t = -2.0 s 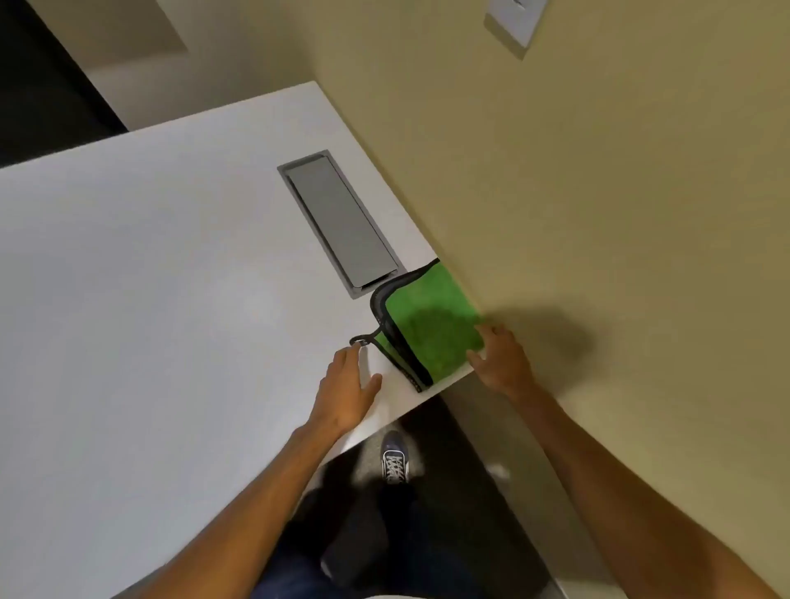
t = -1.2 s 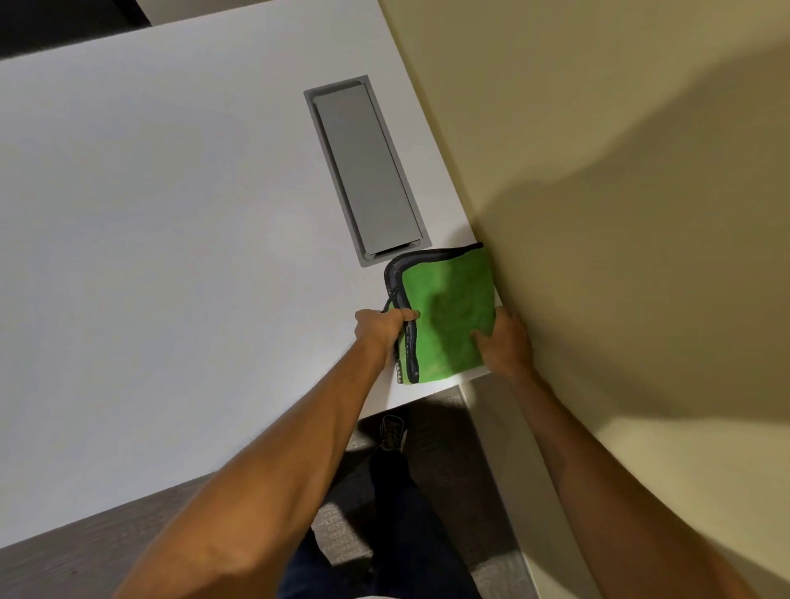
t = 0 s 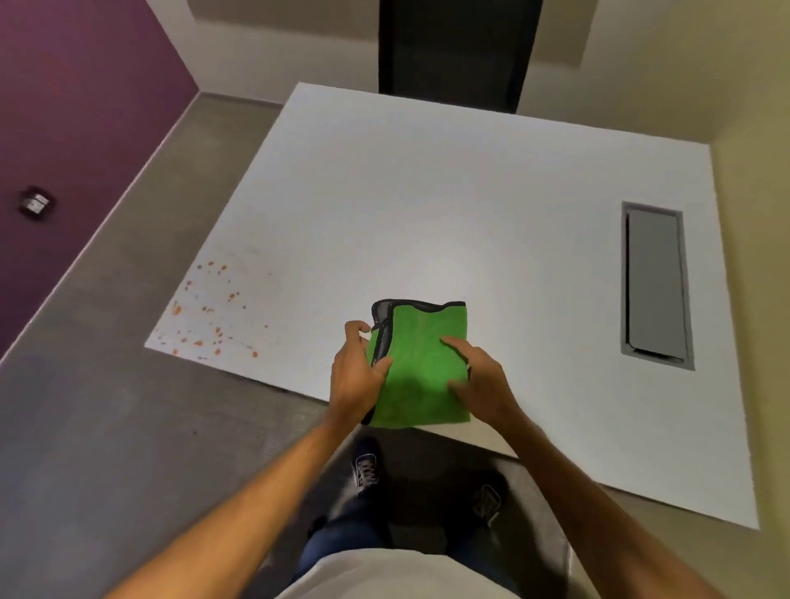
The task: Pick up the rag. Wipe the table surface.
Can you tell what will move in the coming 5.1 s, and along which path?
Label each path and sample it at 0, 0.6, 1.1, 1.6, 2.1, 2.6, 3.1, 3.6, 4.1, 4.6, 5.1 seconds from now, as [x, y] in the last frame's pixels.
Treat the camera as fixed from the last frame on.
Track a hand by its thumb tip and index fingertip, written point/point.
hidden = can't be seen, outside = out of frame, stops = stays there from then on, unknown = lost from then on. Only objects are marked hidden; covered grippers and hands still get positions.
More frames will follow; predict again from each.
green rag with black trim: [418, 362] [277, 342] [271, 321] [270, 326] [267, 297] [234, 239] [226, 250] [246, 270] [220, 226] [250, 303] [232, 297]
left hand: [388, 361]/[370, 334] [232, 356]/[246, 321] [252, 329]/[252, 310] [294, 391]/[297, 329] [297, 334]/[294, 290] [267, 260]/[260, 230] [250, 282]/[252, 251] [271, 309]/[269, 266] [249, 245]/[240, 218] [267, 353]/[274, 306] [267, 324]/[254, 286]
right hand: [456, 388]/[448, 338] [313, 358]/[306, 325] [302, 341]/[296, 318] [330, 304]/[333, 292] [328, 303]/[334, 280] [301, 279]/[310, 258] [300, 279]/[309, 257] [319, 282]/[321, 259] [320, 283]/[321, 258] [318, 281]/[320, 259] [314, 280]/[320, 258]

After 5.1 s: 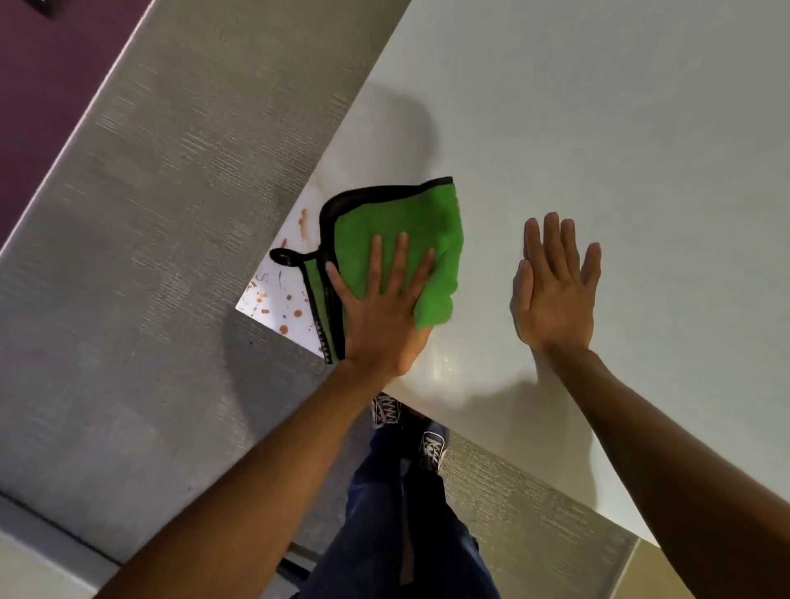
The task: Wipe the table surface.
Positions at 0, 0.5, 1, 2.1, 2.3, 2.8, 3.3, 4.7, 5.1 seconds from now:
green rag with black trim: [386, 262] [358, 214] [406, 337] [299, 250] [338, 278] [380, 290] [348, 188] [326, 206] [307, 251]
left hand: [432, 315]/[423, 250] [416, 263]/[397, 203] [429, 418]/[441, 347] [346, 295]/[331, 236] [381, 344]/[379, 273] [419, 345]/[420, 279] [407, 218]/[390, 154] [363, 209]/[328, 156] [357, 274]/[325, 220]
right hand: [531, 265]/[546, 223] [530, 268]/[543, 225] [531, 267]/[543, 226] [529, 270]/[543, 224] [529, 269]/[541, 223] [531, 268]/[543, 224] [530, 268]/[543, 224] [509, 270]/[534, 224] [425, 252]/[438, 204]

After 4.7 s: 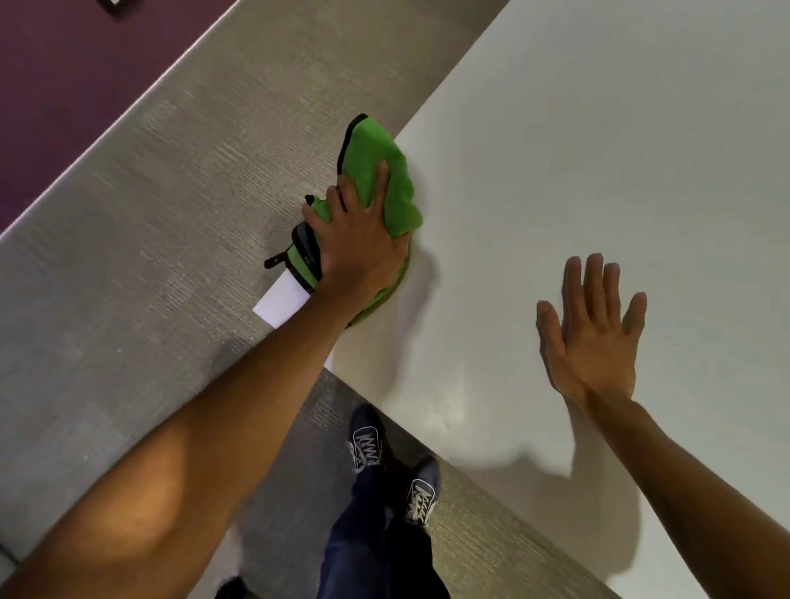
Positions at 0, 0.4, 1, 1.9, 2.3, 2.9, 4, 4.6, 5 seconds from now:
green rag with black trim: [367, 216] [341, 258] [381, 192] [339, 233] [386, 196] [379, 275] [490, 422] [473, 358] [421, 278]
left hand: [404, 225]/[377, 167] [389, 290]/[365, 230] [425, 205]/[403, 150] [392, 243]/[354, 185] [427, 233]/[412, 178] [422, 314]/[426, 249] [527, 482]/[536, 407] [517, 404]/[509, 337] [475, 306]/[453, 246]
right hand: [551, 308]/[583, 264] [465, 277]/[483, 231] [484, 269]/[496, 229] [489, 272]/[509, 232] [491, 270]/[510, 232] [494, 272]/[509, 232] [594, 324]/[598, 279] stops

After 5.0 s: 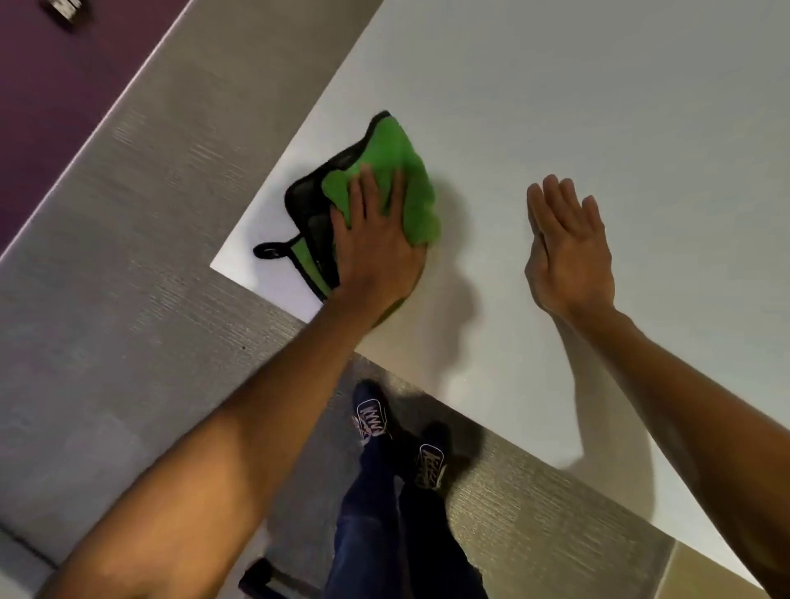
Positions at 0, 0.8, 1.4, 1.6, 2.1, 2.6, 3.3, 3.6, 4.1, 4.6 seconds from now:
green rag with black trim: [367, 212] [363, 209] [283, 270] [224, 290] [230, 351] [335, 330] [282, 299] [241, 275] [332, 343] [241, 274]
left hand: [424, 233]/[395, 176] [415, 236]/[386, 178] [297, 252]/[279, 228] [208, 284]/[198, 280] [216, 348]/[213, 342] [322, 331]/[322, 328] [260, 275]/[244, 278] [216, 254]/[224, 257] [327, 326]/[284, 321] [217, 252]/[192, 259]
right hand: [547, 236]/[544, 189] [549, 232]/[543, 188] [502, 219]/[485, 186] [409, 223]/[387, 195] [345, 214]/[333, 176] stops

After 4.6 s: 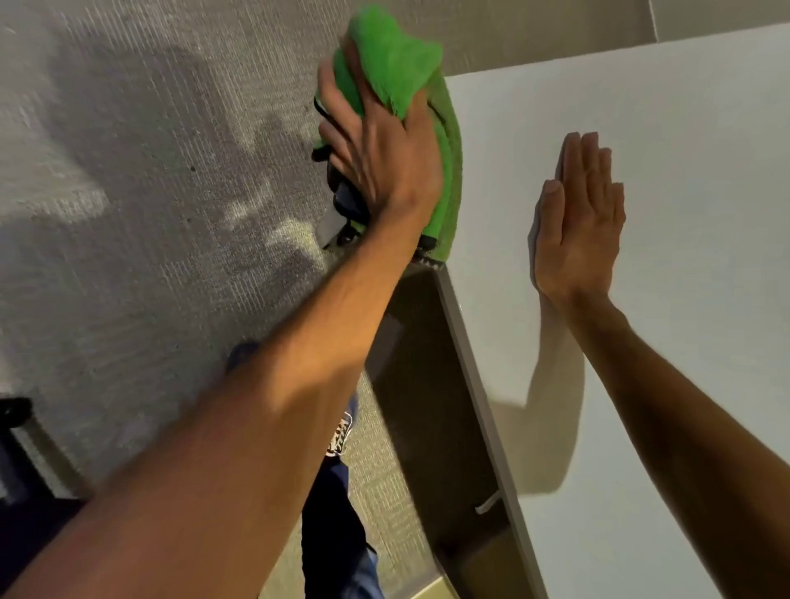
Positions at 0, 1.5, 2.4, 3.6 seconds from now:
green rag with black trim: [401, 130] [328, 60] [420, 11] [439, 58]
left hand: [420, 81]/[363, 51] outside/[372, 8] outside [485, 24]/[486, 49]
right hand: [560, 186]/[583, 140] [562, 188]/[587, 139] [532, 82]/[559, 89] [536, 106]/[566, 102]

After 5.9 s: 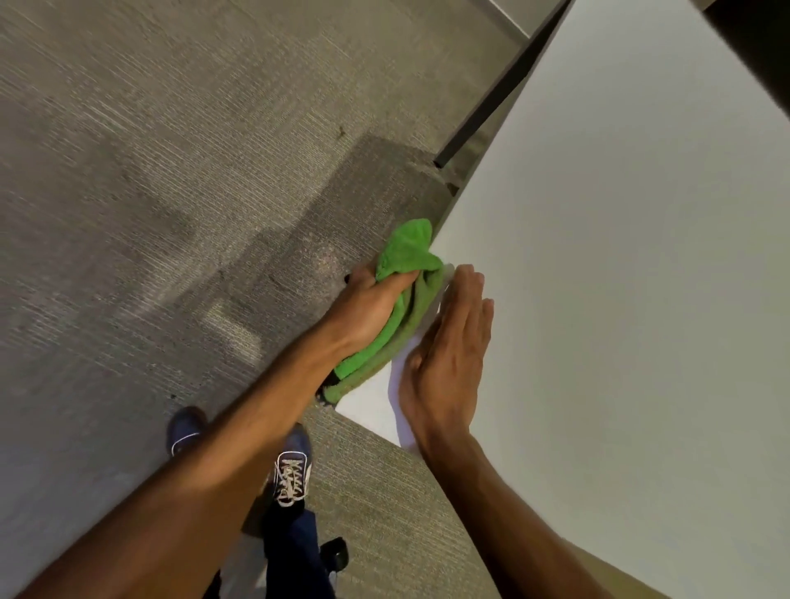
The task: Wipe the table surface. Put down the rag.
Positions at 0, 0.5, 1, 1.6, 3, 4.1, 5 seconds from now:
green rag with black trim: [393, 303] [351, 380] [397, 274] [456, 358] [657, 406] [529, 402] [535, 469]
left hand: [422, 268]/[426, 279] [382, 335]/[387, 325] [434, 253]/[421, 239] [473, 459]/[531, 388] [492, 363]/[491, 301] [494, 416]/[488, 345] [462, 476]/[451, 465]
right hand: [428, 316]/[467, 278] [431, 315]/[460, 269] [496, 356]/[507, 307] [554, 483]/[573, 426] [626, 409]/[644, 393] [472, 433]/[501, 389] [571, 514]/[587, 506]

